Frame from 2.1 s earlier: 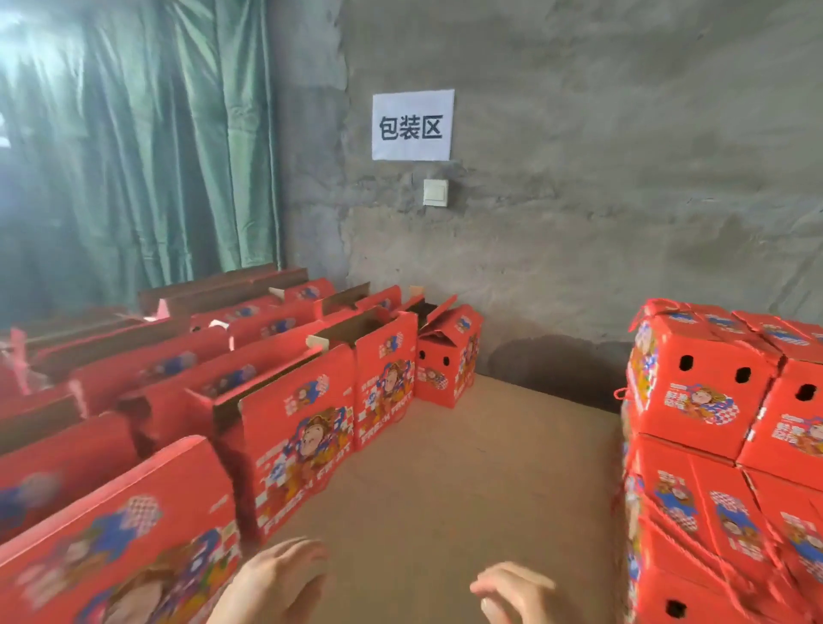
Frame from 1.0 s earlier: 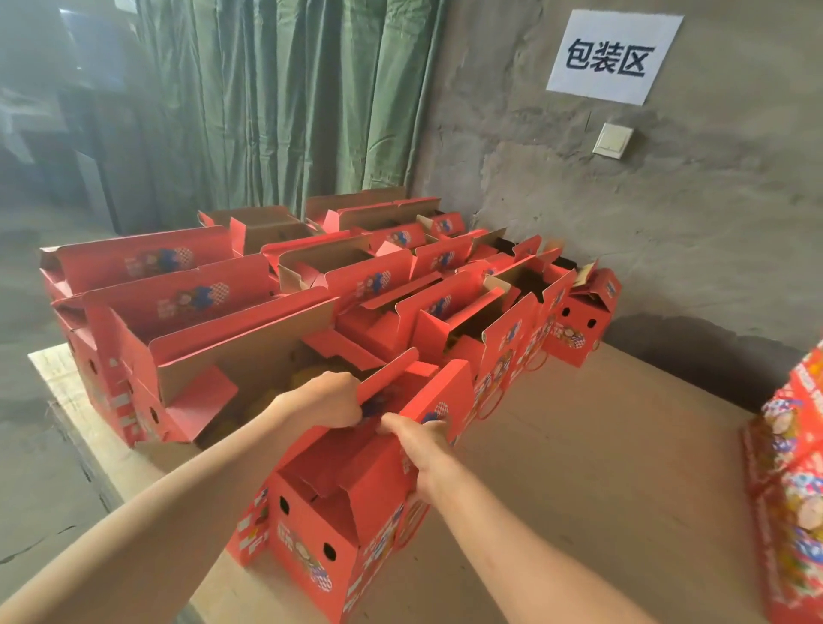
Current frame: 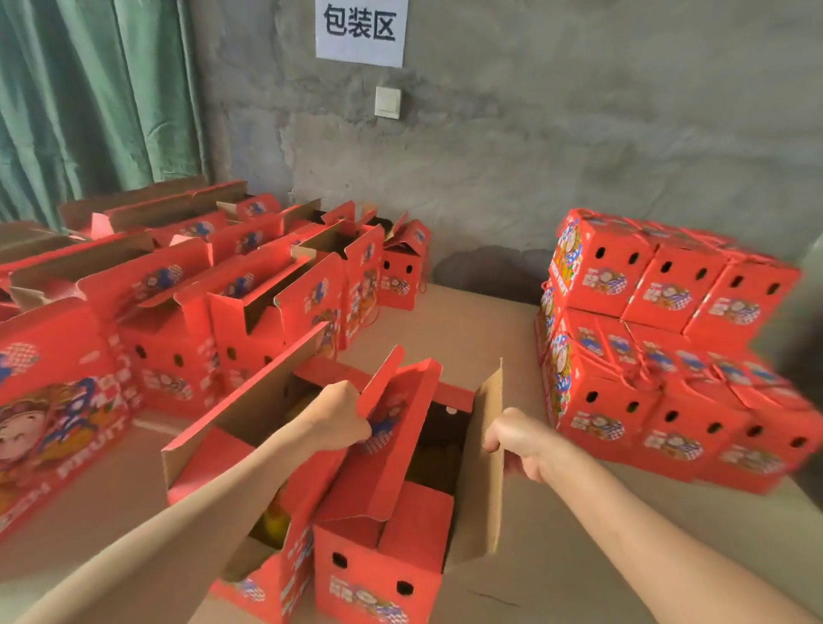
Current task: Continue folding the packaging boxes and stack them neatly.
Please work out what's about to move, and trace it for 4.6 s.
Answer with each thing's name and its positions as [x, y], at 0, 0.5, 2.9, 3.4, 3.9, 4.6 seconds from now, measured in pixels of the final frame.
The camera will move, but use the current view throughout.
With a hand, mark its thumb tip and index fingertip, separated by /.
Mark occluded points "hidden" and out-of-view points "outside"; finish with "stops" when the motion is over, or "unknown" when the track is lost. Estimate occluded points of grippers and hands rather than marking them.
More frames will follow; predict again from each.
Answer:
red fruit gift box with rope handles: [399, 502] [466, 529] hidden [545, 547] [564, 551] [556, 547]
red fruit gift box with rope handles: [257, 470] [385, 481] stops
left hand: [359, 431]/[354, 421] [537, 426]/[535, 397] unknown
right hand: [492, 447]/[488, 436] [578, 488]/[578, 482] unknown

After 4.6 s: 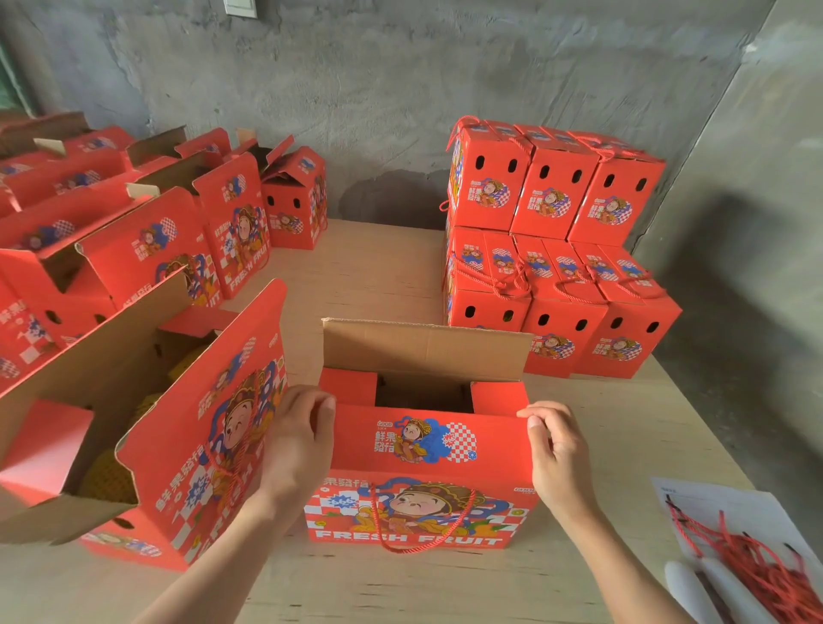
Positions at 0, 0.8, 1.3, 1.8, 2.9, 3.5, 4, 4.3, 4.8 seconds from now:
red fruit gift box with rope handles: [419, 457] [419, 459] [421, 457] [427, 461] [422, 460] [422, 460] [420, 459] [423, 456] [464, 450]
left hand: [326, 399]/[334, 402] [326, 399]/[333, 404] [329, 399]/[305, 363] [370, 411]/[359, 375] [407, 411]/[396, 358] [403, 396]/[404, 358] [398, 393]/[405, 356] [475, 463]/[459, 409] [441, 391]/[464, 370]
right hand: [540, 418]/[522, 418] [524, 417]/[531, 412] [514, 422]/[519, 368] [543, 409]/[515, 376] [488, 409]/[474, 375] [486, 411]/[474, 377] [470, 397]/[450, 372] [472, 394]/[459, 373] [510, 438]/[518, 397]

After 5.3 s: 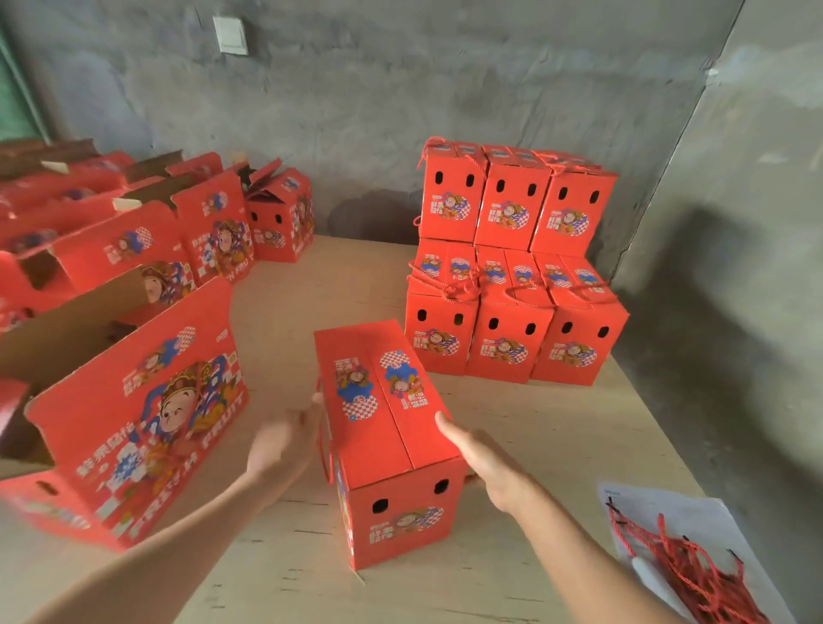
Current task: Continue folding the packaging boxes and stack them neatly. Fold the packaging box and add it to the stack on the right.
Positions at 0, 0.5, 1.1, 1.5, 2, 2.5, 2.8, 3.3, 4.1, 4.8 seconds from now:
red fruit gift box with rope handles: [390, 444] [389, 440] [377, 442] [369, 387] [356, 403] [347, 401] [372, 357] [509, 283] [595, 239] [598, 234]
left hand: [318, 391]/[311, 443] [331, 439]/[341, 440] [319, 327]/[327, 339] [324, 311]/[329, 304] [327, 364]/[335, 351] [345, 374]/[349, 346] [361, 309]/[359, 272] [522, 285]/[527, 227] [553, 236]/[575, 201] [515, 247]/[522, 248]
right hand: [431, 406]/[429, 431] [415, 370]/[417, 381] [374, 294]/[368, 297] [365, 198]/[360, 206] [364, 268]/[350, 280] [356, 272]/[346, 279] [386, 174]/[371, 186] [547, 96]/[538, 104] [560, 224]/[584, 193] [586, 229]/[587, 190]

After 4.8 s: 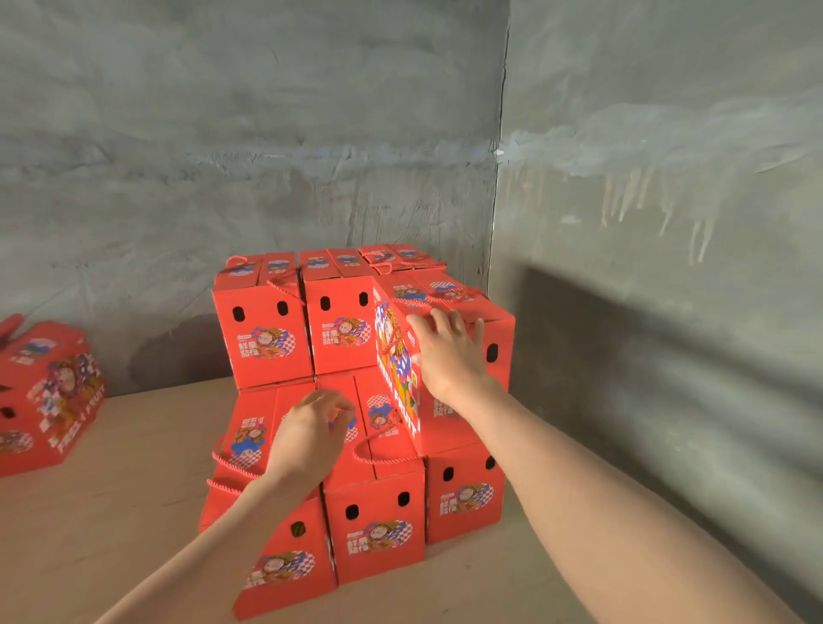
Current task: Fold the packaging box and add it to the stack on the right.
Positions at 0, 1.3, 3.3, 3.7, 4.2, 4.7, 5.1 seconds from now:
red fruit gift box with rope handles: [444, 358] [372, 408] stops

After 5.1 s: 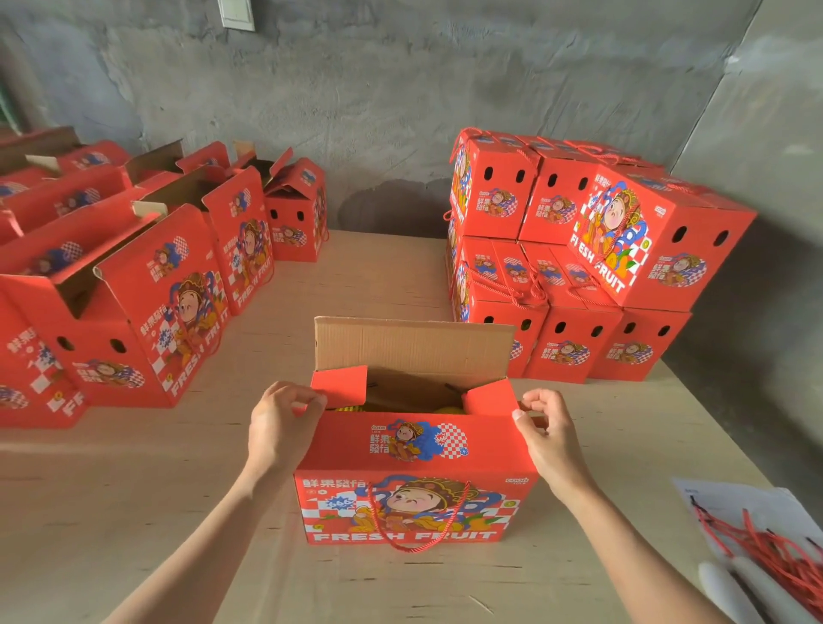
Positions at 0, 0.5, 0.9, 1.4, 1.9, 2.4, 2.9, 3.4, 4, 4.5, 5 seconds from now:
red fruit gift box with rope handles: [414, 453] [415, 454] [419, 458] [414, 459] [414, 460] [414, 459] [414, 458] [414, 455] [425, 455] [427, 461] [431, 481]
left hand: [316, 395]/[322, 398] [315, 404]/[283, 358] [314, 414]/[337, 367] [382, 416]/[338, 369] [378, 409]/[366, 360] [404, 411]/[372, 368] [391, 391]/[385, 352] [450, 445]/[440, 399] [367, 380]/[351, 384] [369, 417]/[376, 452] [406, 310]/[402, 336]
right hand: [516, 410]/[522, 402] [506, 415]/[505, 369] [524, 405]/[499, 378] [478, 409]/[468, 377] [477, 406]/[465, 374] [476, 407]/[465, 374] [481, 386]/[463, 357] [467, 396]/[455, 372] [464, 463]/[492, 455] [468, 388]/[467, 384] [411, 338]/[394, 344]

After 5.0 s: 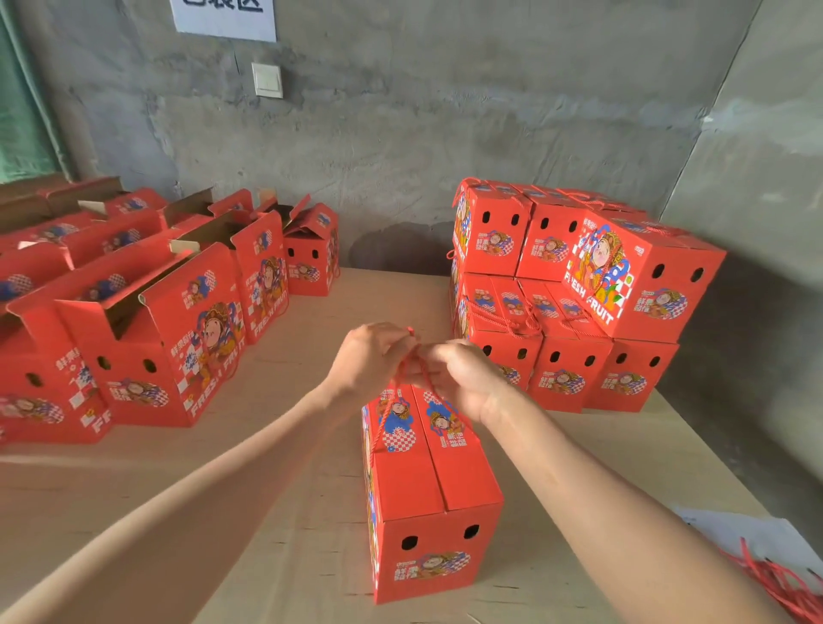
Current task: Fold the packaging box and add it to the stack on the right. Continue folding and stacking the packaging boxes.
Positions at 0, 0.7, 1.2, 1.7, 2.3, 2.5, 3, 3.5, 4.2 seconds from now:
red fruit gift box with rope handles: [428, 482] [429, 432] [423, 434] [436, 392] [560, 254] [590, 244] [604, 258] [598, 262] [544, 260]
left hand: [408, 331]/[404, 354] [372, 377]/[387, 379] [378, 406]/[400, 388] [452, 375]/[436, 311] [571, 290]/[566, 242] [583, 276]/[586, 234] [565, 302]/[558, 260] [545, 303]/[542, 284] [331, 385]/[337, 382]
right hand: [412, 354]/[397, 359] [421, 275]/[417, 281] [412, 355]/[412, 353] [450, 237]/[447, 239] [584, 126]/[589, 128] [612, 131]/[616, 136] [591, 274]/[590, 235] [579, 277]/[579, 232] [359, 388]/[328, 375]

